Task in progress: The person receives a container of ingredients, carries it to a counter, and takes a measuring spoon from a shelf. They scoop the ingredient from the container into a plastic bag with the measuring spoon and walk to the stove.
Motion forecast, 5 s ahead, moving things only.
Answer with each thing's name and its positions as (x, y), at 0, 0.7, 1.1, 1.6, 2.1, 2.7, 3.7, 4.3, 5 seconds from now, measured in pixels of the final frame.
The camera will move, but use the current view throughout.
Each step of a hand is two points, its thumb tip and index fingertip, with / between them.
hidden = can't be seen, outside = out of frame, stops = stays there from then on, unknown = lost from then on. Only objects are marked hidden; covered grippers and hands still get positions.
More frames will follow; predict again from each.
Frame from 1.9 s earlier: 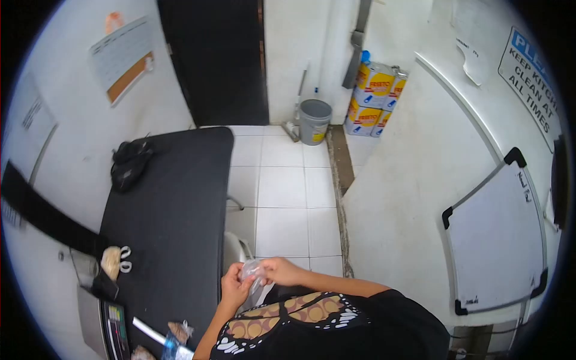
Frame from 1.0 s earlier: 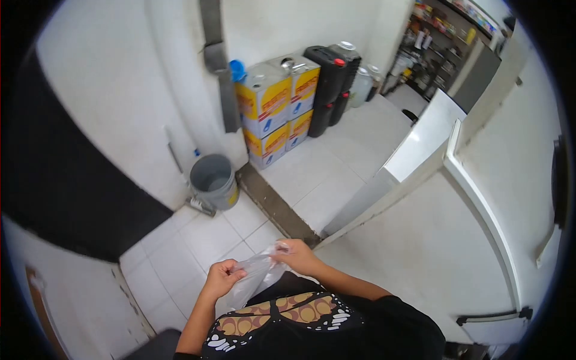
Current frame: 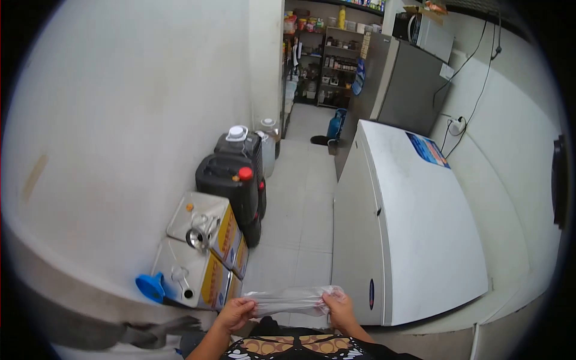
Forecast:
clear plastic bag: (288, 301) (313, 192) (312, 146) (309, 109) (320, 88) (315, 76) (320, 67) (323, 68) (318, 66)
left hand: (249, 304)/(254, 302) (281, 185)/(284, 185) (282, 142)/(284, 143) (289, 104)/(291, 109) (304, 86)/(305, 88) (301, 76)/(303, 76) (308, 67)/(309, 66) (311, 66)/(312, 66) (307, 65)/(307, 65)
right hand: (324, 295)/(322, 292) (347, 185)/(346, 187) (333, 138)/(331, 140) (326, 106)/(325, 107) (333, 87)/(332, 88) (326, 76)/(326, 76) (332, 67)/(331, 67) (333, 67)/(333, 69) (328, 66)/(327, 68)

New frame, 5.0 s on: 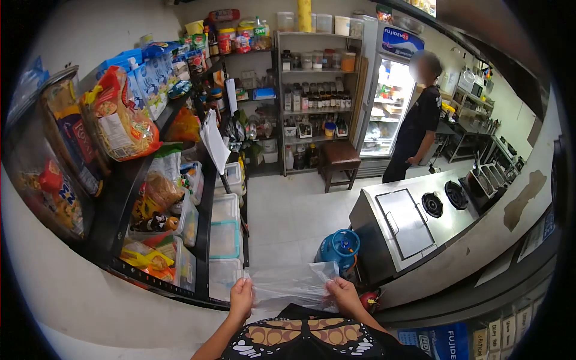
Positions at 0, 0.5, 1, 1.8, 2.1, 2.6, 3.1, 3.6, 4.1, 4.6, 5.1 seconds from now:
clear plastic bag: (290, 286) (295, 289) (294, 291) (292, 288) (288, 292) (280, 296) (281, 296) (284, 310) (305, 291) (331, 256) (325, 214)
left hand: (248, 279)/(251, 287) (252, 277)/(254, 286) (250, 277)/(253, 284) (249, 279)/(253, 286) (244, 281)/(249, 287) (237, 286)/(241, 293) (239, 289)/(243, 295) (249, 302)/(252, 307) (272, 283)/(272, 290) (301, 243)/(302, 248) (308, 197)/(308, 201)
right hand: (329, 282)/(325, 286) (336, 281)/(331, 285) (333, 282)/(329, 283) (334, 276)/(328, 281) (329, 280)/(324, 284) (320, 284)/(315, 286) (320, 281)/(315, 284) (320, 293)/(314, 298) (340, 275)/(334, 281) (364, 255)/(359, 259) (347, 223)/(342, 226)

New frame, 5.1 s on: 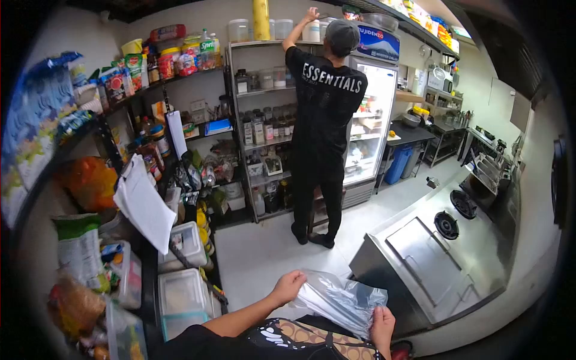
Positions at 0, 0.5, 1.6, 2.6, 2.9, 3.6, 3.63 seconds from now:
clear plastic bag: (337, 301) (262, 238) (275, 191) (267, 189) (273, 184) (295, 161) (295, 160)
left hand: (303, 278)/(304, 283) (229, 230)/(233, 235) (248, 188)/(250, 191) (248, 183)/(250, 186) (252, 181)/(254, 178) (263, 128)/(267, 127) (263, 128)/(269, 127)
right hand: (376, 309)/(369, 314) (294, 230)/(291, 238) (295, 180)/(293, 183) (290, 179)/(287, 183) (295, 177)/(292, 181) (309, 143)/(309, 142) (308, 141)/(308, 141)

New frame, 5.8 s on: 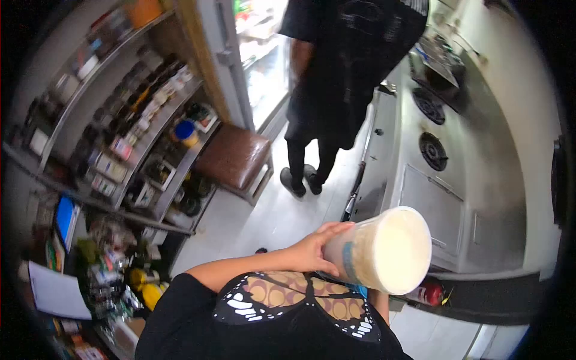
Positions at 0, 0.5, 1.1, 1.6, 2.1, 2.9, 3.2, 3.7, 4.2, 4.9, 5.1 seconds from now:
round lidded plastic container of cream-colored ingredient: (378, 252) (353, 99) (376, 33) (364, 6) (386, 7) (396, 11) (394, 8) (385, 4) outside stops
left hand: (337, 276)/(352, 223) (314, 215)/(335, 171) (344, 107)/(351, 92) (343, 43)/(351, 46) (365, 29)/(373, 35) (380, 28)/(389, 32) (382, 23)/(391, 28) (377, 13)/(383, 17) (368, 8)/(368, 8) (363, 1)/(364, 2) (367, 2)/(367, 2)

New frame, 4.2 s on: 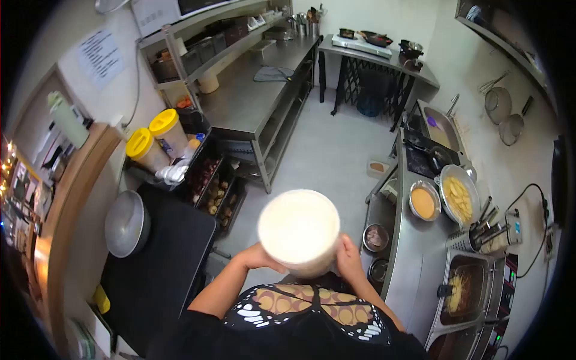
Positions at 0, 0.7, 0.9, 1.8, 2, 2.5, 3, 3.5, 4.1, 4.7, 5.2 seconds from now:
clear plastic bag: hidden hidden hidden hidden hidden (296, 58) (293, 32) (293, 40) (290, 39) (287, 40) (282, 48)
round lidded plastic container of cream-colored ingredient: (300, 233) (314, 101) (332, 87) (301, 47) (295, 47) (282, 51) stops
left hand: (283, 274)/(292, 247) (300, 119)/(306, 110) (319, 103)/(321, 94) (301, 52)/(292, 51) (297, 52)/(286, 51) (291, 57)/(275, 54) (300, 38)/(296, 39) (295, 41)/(292, 40) (287, 39)/(286, 39) (288, 43)/(284, 41) (284, 49)/(278, 47)
right hand: (338, 241)/(330, 234) (333, 113)/(329, 113) (346, 94)/(343, 96) (308, 51)/(307, 52) (300, 50)/(299, 52) (282, 51)/(280, 53) (291, 32)/(293, 32) (292, 40)/(292, 39) (288, 38)/(289, 37) (288, 40)/(283, 39) (279, 27)/(276, 26)

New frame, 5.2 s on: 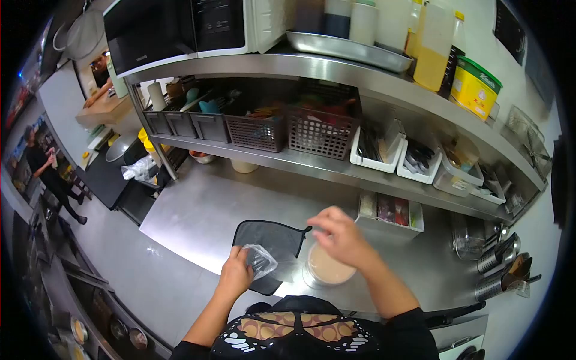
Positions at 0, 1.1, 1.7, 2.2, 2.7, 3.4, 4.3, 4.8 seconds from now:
clear plastic bag: (258, 261) (241, 222) (242, 224) (233, 229) stops
left hand: (248, 267)/(247, 249) (233, 217)/(239, 213) (233, 222)/(238, 218) (225, 226)/(228, 223) (226, 226)/(231, 223) stops
right hand: (317, 235)/(311, 223) (320, 113)/(319, 112) (347, 87)/(351, 80) (348, 88)/(352, 82) (347, 92)/(352, 86) (349, 93)/(355, 86) (344, 99)/(351, 91) (342, 103)/(347, 94)

